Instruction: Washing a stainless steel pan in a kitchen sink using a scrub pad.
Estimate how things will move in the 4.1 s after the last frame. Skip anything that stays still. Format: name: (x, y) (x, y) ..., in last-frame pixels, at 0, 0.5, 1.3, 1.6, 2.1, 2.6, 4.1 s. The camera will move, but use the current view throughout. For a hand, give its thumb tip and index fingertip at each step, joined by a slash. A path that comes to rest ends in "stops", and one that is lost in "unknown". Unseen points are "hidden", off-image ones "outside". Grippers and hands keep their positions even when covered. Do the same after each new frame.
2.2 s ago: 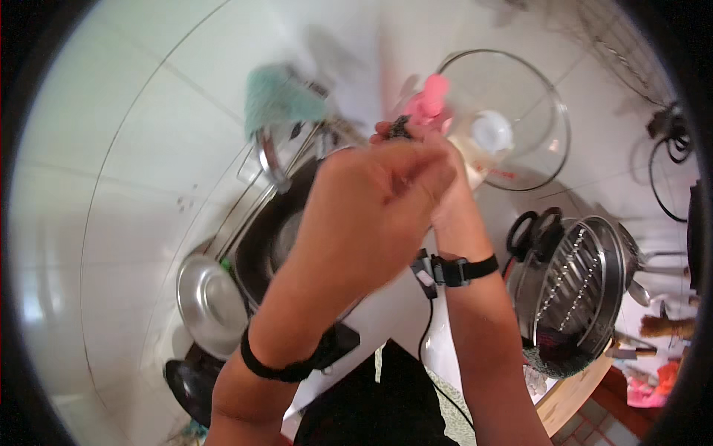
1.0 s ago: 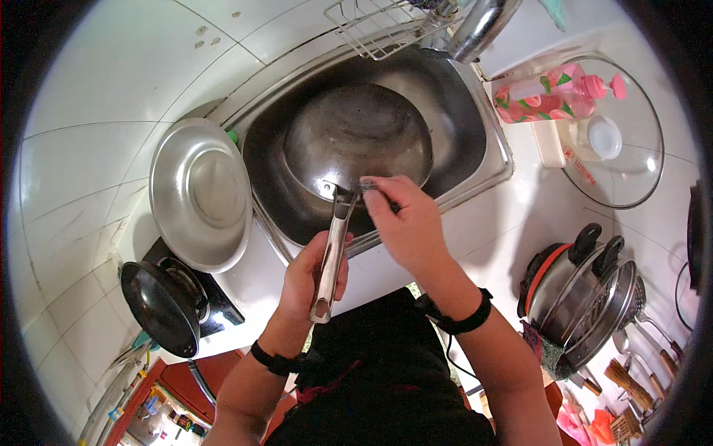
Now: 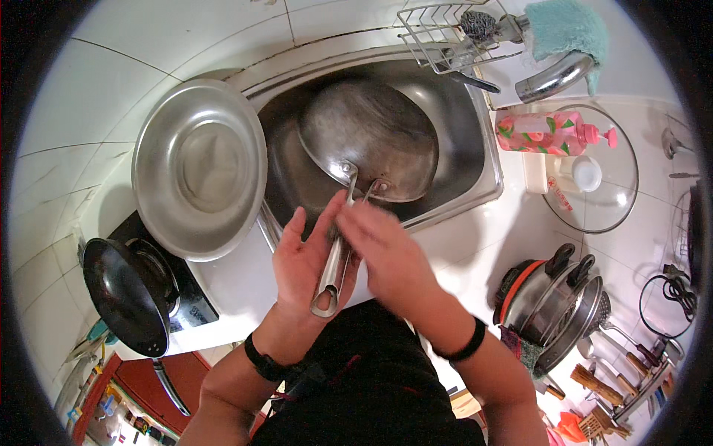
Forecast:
steel wool scrub pad: (348, 221) (374, 181) (344, 217) (352, 206) (413, 165) (393, 179) (412, 148)
left hand: (300, 209)/(349, 194) (306, 211)/(350, 197) (309, 210)/(356, 190) (312, 205)/(359, 186) (314, 200)/(358, 184) (365, 224)/(365, 191) (371, 222)/(381, 201)
right hand: (364, 250)/(347, 215) (382, 185)/(377, 158) (372, 227)/(355, 216) (376, 226)/(353, 216) (426, 176)/(426, 168) (399, 195)/(397, 182) (430, 158)/(419, 147)

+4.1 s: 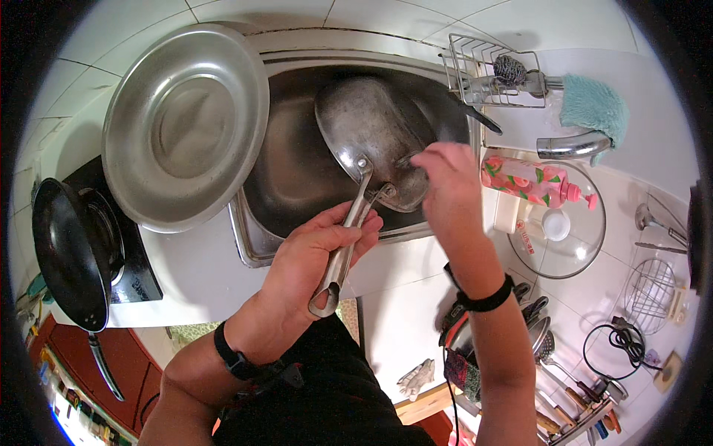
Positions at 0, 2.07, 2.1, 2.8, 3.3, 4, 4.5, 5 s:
stainless steel pan with long handle: (373, 144) (371, 135) (373, 137) (368, 138) (368, 151) (375, 153) (374, 154) (382, 157)
steel wool scrub pad: (410, 163) (392, 159) (381, 162) (355, 132) (339, 102) (384, 138) (372, 143) (403, 165)
left hand: (354, 227)/(365, 207) (348, 229)/(361, 215) (348, 230)/(362, 215) (352, 232)/(363, 226) (363, 241)/(366, 236) (356, 245)/(360, 241) stops
right hand: (425, 177)/(418, 163) (396, 171)/(396, 143) (395, 172)/(393, 145) (368, 147)/(355, 125) (354, 125)/(341, 105) (396, 152)/(391, 123) (396, 154)/(383, 136) (411, 181)/(416, 160)

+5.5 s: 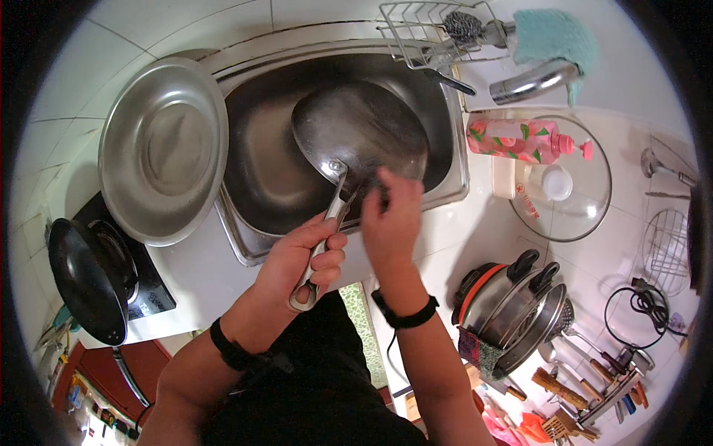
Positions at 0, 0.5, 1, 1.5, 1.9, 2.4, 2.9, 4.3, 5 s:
stainless steel pan with long handle: (359, 140) (374, 135) (381, 132) (363, 132) (360, 134) (349, 136) (348, 132) (392, 131) (410, 156)
steel wool scrub pad: (373, 190) (372, 191) (409, 171) (386, 154) (338, 146) (385, 121) (320, 160) (353, 128) hidden
left hand: (332, 222)/(339, 219) (318, 208)/(343, 197) (321, 203)/(349, 192) (324, 224)/(334, 208) (329, 234)/(335, 214) (335, 249)/(332, 221) (332, 251)/(329, 220) (290, 245)/(301, 210) (304, 238)/(307, 223)
right hand: (370, 196)/(375, 174) (372, 193)/(383, 176) (396, 177)/(409, 166) (380, 166)/(390, 147) (341, 179)/(338, 158) (389, 136)/(387, 116) (335, 173)/(325, 155) (365, 148)/(358, 132) (347, 208)/(345, 200)

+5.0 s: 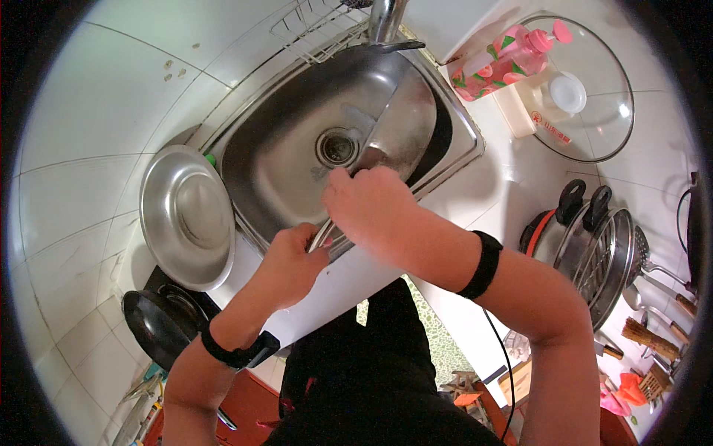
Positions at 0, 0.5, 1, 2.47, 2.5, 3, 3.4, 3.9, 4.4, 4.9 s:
stainless steel pan with long handle: (396, 136) (366, 151) (343, 153) (333, 148) (335, 146) (342, 147) (340, 145) (341, 140) (342, 144) (339, 152)
steel wool scrub pad: hidden hidden (326, 189) (356, 202) (363, 203) (353, 208) (366, 207) (360, 206) (331, 197) (295, 116)
left hand: (323, 251)/(326, 236) (346, 258)/(340, 256) (342, 252)/(342, 247) (321, 225)/(335, 220) (321, 224)/(334, 216) (318, 238)/(331, 228) (316, 234)/(330, 231) (305, 227)/(323, 231) (317, 239)/(324, 251) (328, 250)/(323, 262)
right hand: (353, 210)/(348, 204) (370, 204)/(367, 197) (334, 194)/(338, 190) (377, 209)/(362, 197) (377, 206)/(364, 194) (350, 213)/(347, 194) (363, 210)/(360, 197) (357, 209)/(356, 198) (330, 208)/(337, 209) (291, 107)/(294, 113)

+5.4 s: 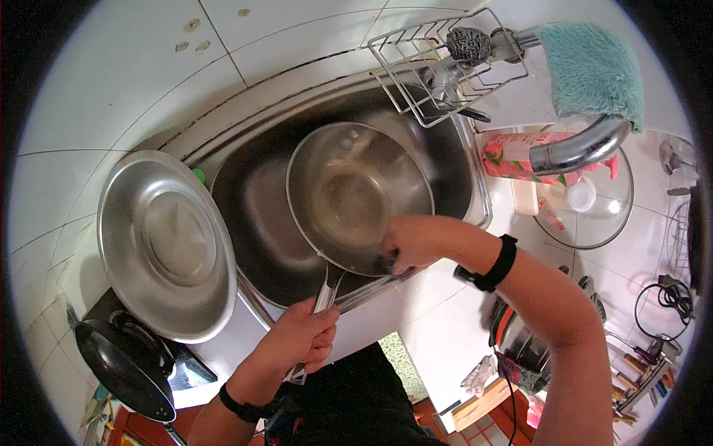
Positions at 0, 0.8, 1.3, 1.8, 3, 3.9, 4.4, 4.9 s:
stainless steel pan with long handle: (360, 200) (357, 201) (359, 200) (352, 203) (336, 201) stops
steel wool scrub pad: (389, 259) (308, 142) (367, 234) (382, 159) (364, 195) (318, 196) (340, 194) (341, 177)
left hand: (337, 308)/(330, 322) (336, 314)/(325, 326) (341, 313)/(330, 323) (334, 315)/(324, 323) (321, 314)/(315, 321) (321, 315)/(316, 324) (325, 318)/(319, 327) (326, 319)/(321, 327)
right hand: (398, 267)/(397, 256) (322, 159)/(316, 155) (382, 245)/(380, 239) (389, 164)/(388, 165) (376, 194)/(375, 189) (330, 195)/(331, 193) (346, 197)/(344, 188) (358, 182)/(359, 181)

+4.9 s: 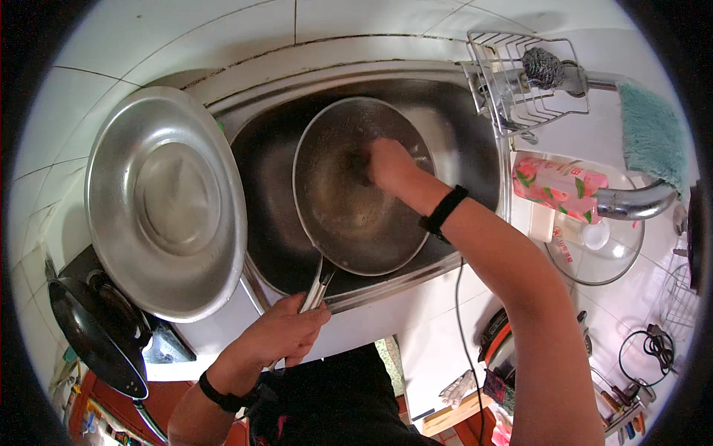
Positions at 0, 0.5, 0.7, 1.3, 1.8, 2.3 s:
steel wool scrub pad: (360, 164) (355, 140) (320, 213) (306, 172) (310, 200) (360, 219)
right hand: (377, 173)/(377, 172) (364, 159)/(365, 150) (334, 221)/(326, 212) (300, 153)/(296, 157) (304, 195)/(301, 197) (380, 226)/(378, 219)

